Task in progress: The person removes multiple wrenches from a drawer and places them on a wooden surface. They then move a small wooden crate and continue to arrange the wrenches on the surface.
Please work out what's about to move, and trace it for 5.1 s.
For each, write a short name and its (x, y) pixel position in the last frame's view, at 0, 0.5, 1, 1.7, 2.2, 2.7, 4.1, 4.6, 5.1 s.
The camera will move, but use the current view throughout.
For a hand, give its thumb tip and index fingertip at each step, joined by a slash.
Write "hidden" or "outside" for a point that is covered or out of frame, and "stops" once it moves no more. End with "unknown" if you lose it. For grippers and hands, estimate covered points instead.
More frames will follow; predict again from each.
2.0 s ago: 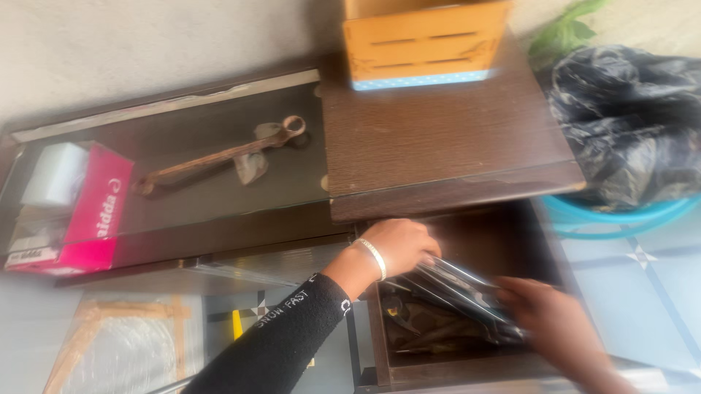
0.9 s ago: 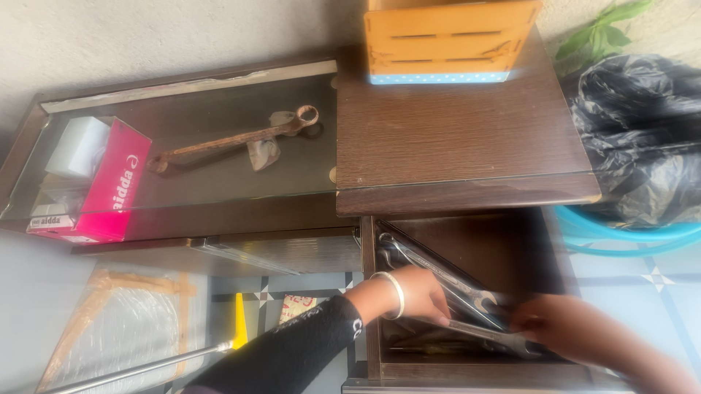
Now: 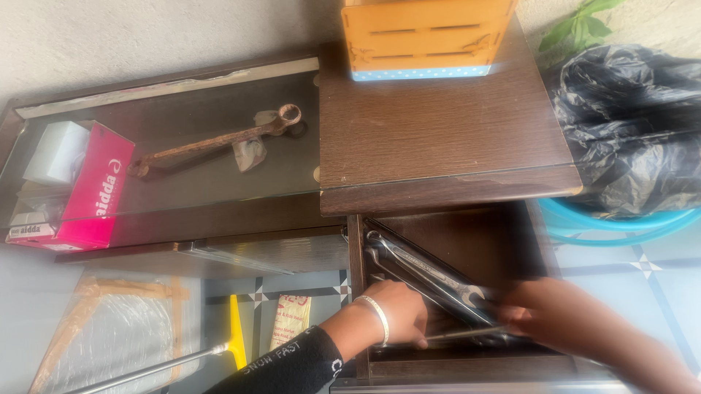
left hand: (423, 349)/(415, 337) (424, 348)/(418, 341) (422, 345)/(424, 341) (417, 335)/(418, 333) (425, 321)/(425, 317) (427, 294)/(420, 304) (403, 328)/(389, 318) (377, 231)/(374, 231) (406, 259)/(401, 261)
right hand: (510, 324)/(516, 327) (517, 340)/(516, 342) (511, 341)/(519, 340) (525, 325)/(504, 326) (502, 321)/(496, 313) (492, 308)/(479, 300) (461, 299)/(463, 277) (461, 300)/(460, 274) (452, 289)/(457, 273)

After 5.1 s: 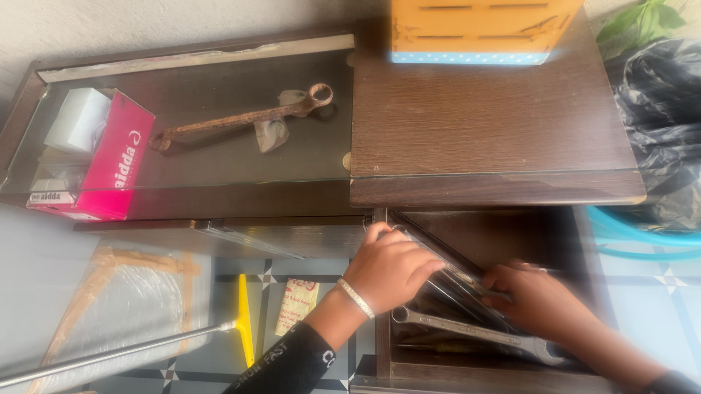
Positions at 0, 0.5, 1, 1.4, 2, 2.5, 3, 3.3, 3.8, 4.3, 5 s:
silver combination wrench: (449, 268) (463, 277) (474, 283) (523, 276) (537, 278) (506, 317) (475, 349) (473, 349) (470, 355) stops
long silver combination wrench: hidden hidden hidden (490, 308) (507, 311) (482, 319) (478, 299) (472, 297) (486, 308) (482, 306) (477, 304)
left hand: (439, 266)/(432, 266) (462, 281)/(459, 269) (459, 281)/(451, 273) (490, 270)/(498, 269) (494, 271)/(488, 241) (469, 325)/(463, 311) (435, 350)/(431, 345) (427, 349)/(415, 341) (460, 283)/(456, 279) (435, 272)/(455, 263) (436, 265)/(458, 253)
right hand: (481, 299)/(487, 281) (489, 304)/(499, 295) (493, 308)/(508, 306) (562, 287)/(557, 278) (601, 307)/(598, 296) (564, 350)/(556, 341) (530, 350)/(529, 349) (519, 352)/(523, 344) (514, 293)/(519, 293) (504, 294)/(502, 292) (528, 324)/(534, 322)

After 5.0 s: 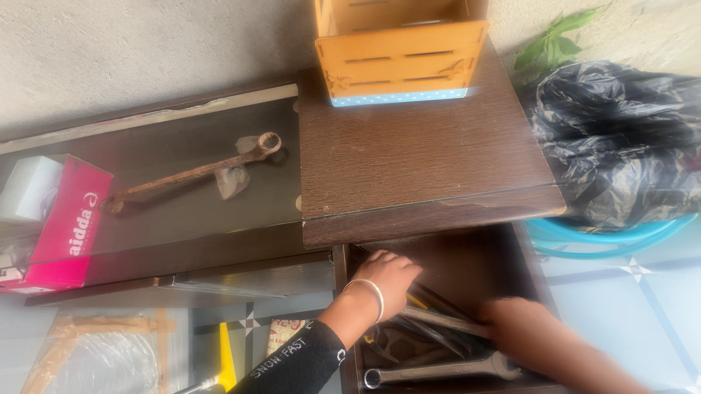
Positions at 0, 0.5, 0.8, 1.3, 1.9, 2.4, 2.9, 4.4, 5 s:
long silver combination wrench: (440, 320) (431, 316) (433, 321) (436, 301) (424, 297) (422, 299) (425, 300) (432, 304) (430, 302)
left hand: (397, 287)/(417, 272) (385, 279)/(393, 279) (381, 292)/(388, 279) (387, 286)/(388, 284) (365, 274)/(371, 273) (364, 293)/(370, 284) (386, 301)/(395, 293) (403, 266)/(403, 269) (392, 282)/(399, 277)
right hand: (489, 332)/(494, 329) (491, 332)/(488, 322) (497, 338)/(496, 333) (490, 323)/(499, 321) (459, 325)/(461, 310) (452, 333)/(465, 323) (459, 315)/(468, 309) (450, 308)/(457, 304) (460, 305)/(464, 298)

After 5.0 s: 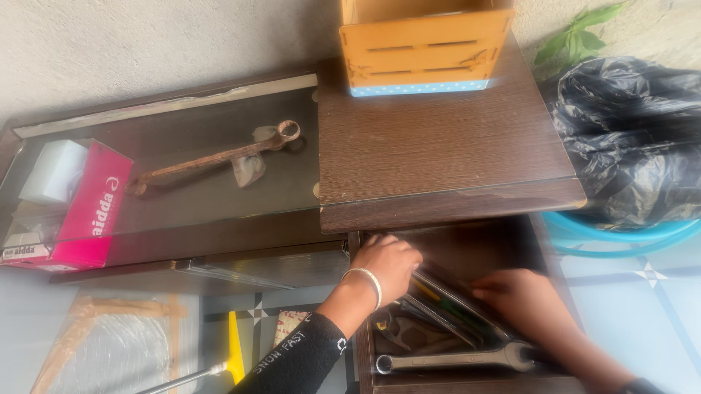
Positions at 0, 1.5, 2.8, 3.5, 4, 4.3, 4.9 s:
large silver combination wrench: hidden hidden hidden hidden hidden (447, 322) (440, 305)
silver combination wrench: (453, 360) (453, 360) (454, 356) (456, 358) (456, 356) (451, 320) (447, 299)
left hand: (410, 268)/(416, 263) (441, 311)/(437, 304) (430, 369)/(433, 345) (434, 374)/(424, 356) (432, 364)/(428, 347) (429, 323)/(436, 308) (423, 302)/(424, 285)
right hand: (476, 294)/(480, 288) (494, 347)/(488, 324) (499, 364)/(510, 361) (496, 369)/(497, 359) (495, 371)/(503, 361) (479, 355)/(488, 343) (469, 338)/(471, 322)

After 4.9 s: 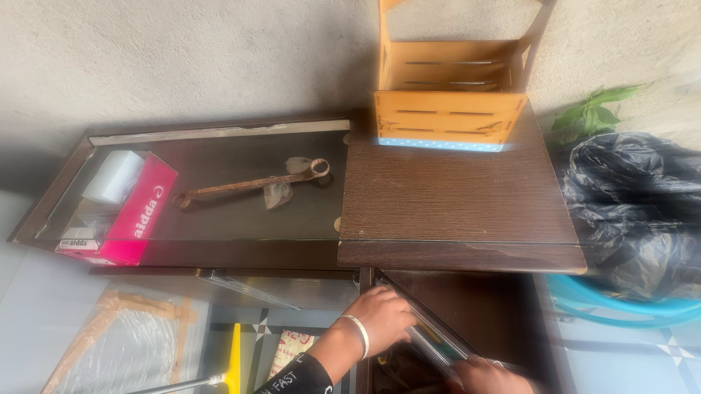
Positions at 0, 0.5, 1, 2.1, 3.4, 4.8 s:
large silver combination wrench: (428, 346) (427, 351) (435, 353) (432, 356) (436, 360) (449, 363)
silver combination wrench: (434, 340) (432, 345) (440, 344) (438, 346) (441, 342) (453, 354)
long silver combination wrench: (434, 323) (434, 323) (446, 334) (439, 332) (439, 330) (450, 339)
left hand: (409, 340)/(412, 324) (403, 338)/(402, 334) (418, 325)/(421, 315) (403, 340)/(415, 327) (400, 340)/(422, 335) (430, 347)/(437, 338)
right hand: (454, 384)/(460, 368) (459, 391)/(464, 379) (467, 380)/(475, 376) (463, 377)/(476, 366) (467, 379)/(480, 372) (472, 374)/(469, 363)

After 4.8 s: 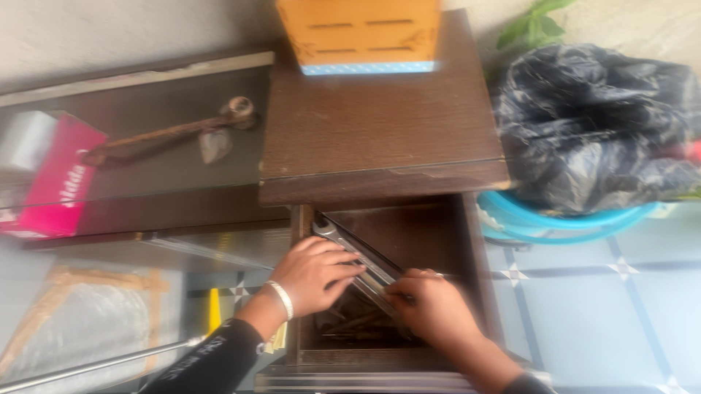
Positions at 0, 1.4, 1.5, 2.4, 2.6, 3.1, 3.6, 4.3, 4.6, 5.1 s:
large silver combination wrench: (367, 290) (361, 284) (361, 284) (316, 272) (309, 270) (307, 268) (313, 275) (316, 275) (316, 277) (332, 280)
silver combination wrench: (371, 281) (367, 276) (367, 276) (323, 265) (316, 263) (312, 261) (320, 268) (323, 269) (322, 271) (338, 273)
long silver combination wrench: (373, 269) (374, 270) (374, 270) (327, 259) (320, 257) (316, 256) (323, 263) (326, 264) (326, 265) (343, 266)
left hand: (352, 278)/(361, 270) (362, 308)/(354, 234) (370, 312)/(362, 233) (291, 265)/(294, 265) (290, 270)/(290, 260) (302, 274)/(290, 250) (293, 272)/(288, 254) (290, 273)/(289, 254) (290, 277)/(295, 266) (305, 286)/(307, 285)
right hand: (390, 299)/(389, 289) (383, 327)/(402, 261) (386, 325)/(401, 262) (352, 316)/(358, 314) (349, 315)/(347, 315) (334, 320)/(333, 312) (357, 321)/(357, 319) (356, 325)/(365, 326) (351, 326)/(350, 324) (367, 325)/(376, 317)

